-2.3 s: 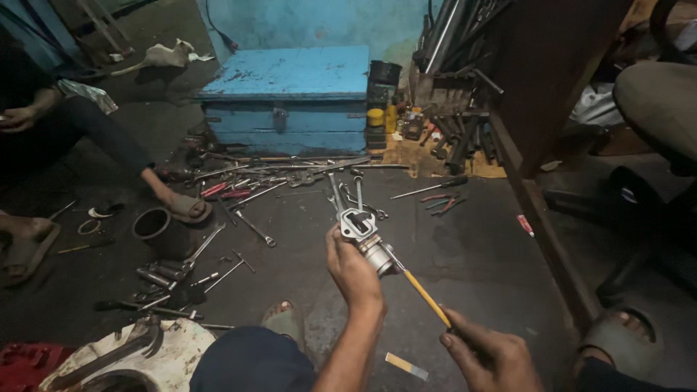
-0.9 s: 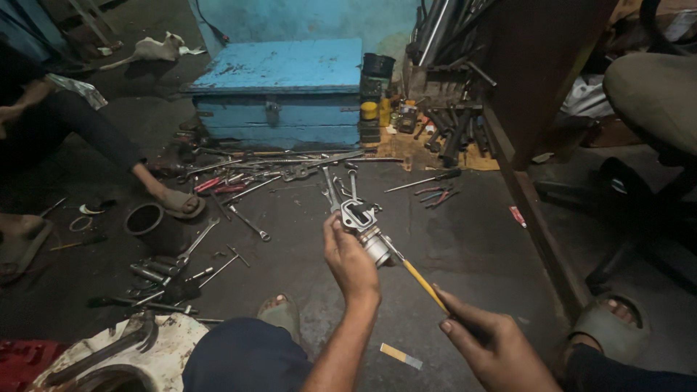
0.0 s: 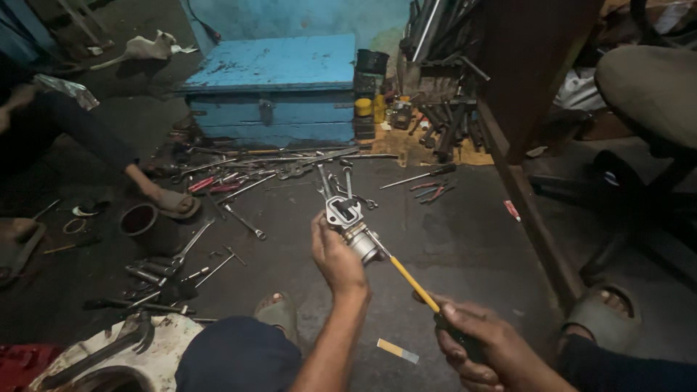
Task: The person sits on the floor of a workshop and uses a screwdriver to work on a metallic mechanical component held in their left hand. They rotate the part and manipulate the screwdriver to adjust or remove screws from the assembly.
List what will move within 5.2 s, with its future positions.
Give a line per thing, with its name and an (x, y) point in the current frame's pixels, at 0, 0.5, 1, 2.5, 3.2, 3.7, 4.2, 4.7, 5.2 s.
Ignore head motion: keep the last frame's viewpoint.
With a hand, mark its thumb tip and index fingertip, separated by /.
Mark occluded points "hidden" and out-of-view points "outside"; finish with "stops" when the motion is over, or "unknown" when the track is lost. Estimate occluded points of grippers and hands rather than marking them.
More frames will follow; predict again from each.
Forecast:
silver metal pump assembly: (354, 230) (359, 229) (349, 232) (366, 218) (351, 228) (347, 235) (348, 234) (353, 233) (355, 231)
screwdriver with yellow shaft and green handle: (426, 297) (429, 298) (433, 291) (444, 283) (421, 294) (413, 298) (405, 303) (419, 300) (442, 276)
left hand: (322, 219)/(338, 206) (328, 220)/(342, 207) (320, 225)/(336, 217) (330, 181)/(363, 188) (315, 194)/(346, 200) (316, 197)/(337, 205) (317, 198)/(339, 207) stops
right hand: (451, 305)/(424, 301) (432, 328)/(432, 286) (470, 301)/(462, 317) (467, 299)/(460, 305) (449, 321)/(437, 307) unknown

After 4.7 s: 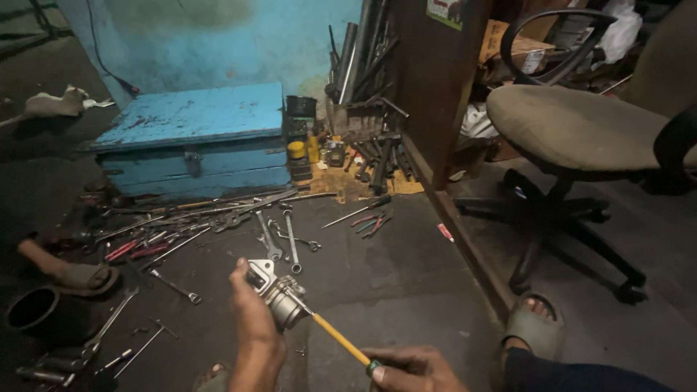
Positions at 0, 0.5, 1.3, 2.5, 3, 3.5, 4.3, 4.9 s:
screwdriver with yellow shaft and green handle: (356, 353) (373, 324) (373, 323) (371, 331) (368, 343) (370, 342) (375, 342) (369, 346)
right hand: (380, 373)/(368, 358) (419, 330)/(410, 332) (400, 343)/(402, 333) (393, 351)/(404, 344) (394, 348)/(392, 372) (382, 366)/(393, 359) (385, 369)/(396, 361) (391, 359)/(392, 380)

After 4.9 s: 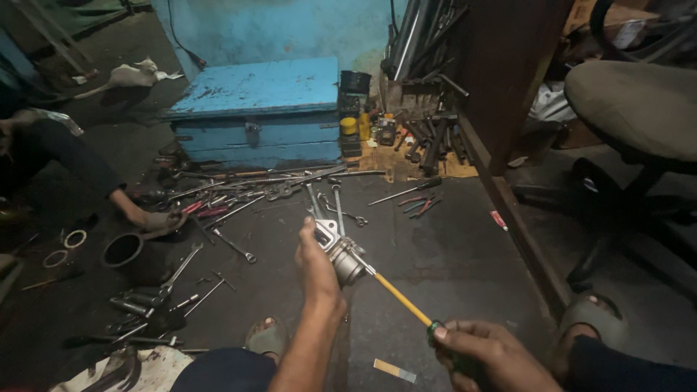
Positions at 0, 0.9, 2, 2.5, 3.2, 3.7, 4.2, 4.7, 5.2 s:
right hand: (442, 330)/(441, 350) (447, 325)/(442, 353) (440, 341)/(430, 346) (439, 342)/(441, 343) (450, 333)/(443, 348) (449, 330)/(444, 355) (438, 336)/(443, 348) (431, 336)/(445, 332) (439, 323)/(443, 353)

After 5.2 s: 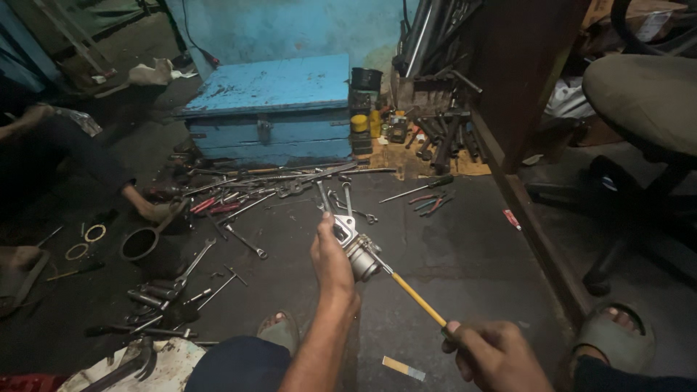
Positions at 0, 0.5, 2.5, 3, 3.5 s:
silver metal pump assembly: (356, 247) (354, 247) (341, 239) (354, 249) (328, 225)
screwdriver with yellow shaft and green handle: (433, 315) (433, 311) (420, 298) (410, 288) (400, 278)
left hand: (324, 216)/(346, 223) (322, 216)/(342, 222) (311, 211)/(331, 214) (318, 213)/(338, 220) (298, 197)/(322, 204)
right hand: (450, 320)/(454, 351) (443, 326)/(455, 347) (439, 322)/(450, 337) unknown

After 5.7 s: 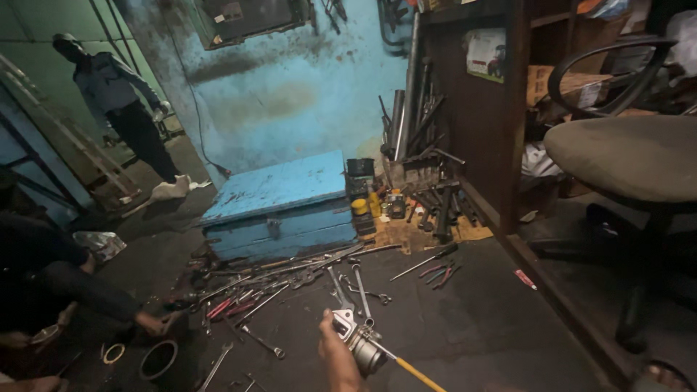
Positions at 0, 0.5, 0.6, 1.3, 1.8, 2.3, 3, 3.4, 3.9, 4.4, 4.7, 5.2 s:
silver metal pump assembly: (358, 342) (364, 340) (365, 342) (362, 344) (363, 343) (362, 341) (381, 337) (375, 335) (372, 339) stops
screwdriver with yellow shaft and green handle: hidden hidden hidden outside outside outside (480, 335) (478, 327) (474, 331) (477, 338) stops
left hand: (325, 313)/(348, 315) (330, 312)/(353, 316) (331, 313)/(354, 316) (329, 316)/(349, 318) (330, 315)/(350, 318) (329, 314)/(349, 316) (350, 340)/(367, 319) (405, 340)/(362, 323) (404, 339)/(361, 325) (402, 339)/(358, 328) (403, 339)/(373, 330) (405, 341)/(394, 336)

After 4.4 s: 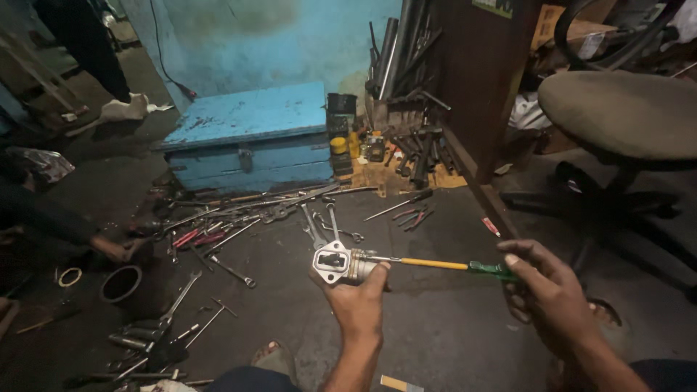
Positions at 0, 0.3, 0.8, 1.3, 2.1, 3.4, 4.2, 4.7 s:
left hand: (381, 263)/(337, 252) (384, 263)/(353, 255) (385, 266)/(374, 260) stops
right hand: (512, 263)/(501, 254) (516, 260)/(501, 250) (517, 260)/(505, 251) (515, 266)/(501, 249) (509, 268)/(500, 261) (502, 273)/(498, 256) (510, 261)/(495, 261) (514, 264)/(499, 262)

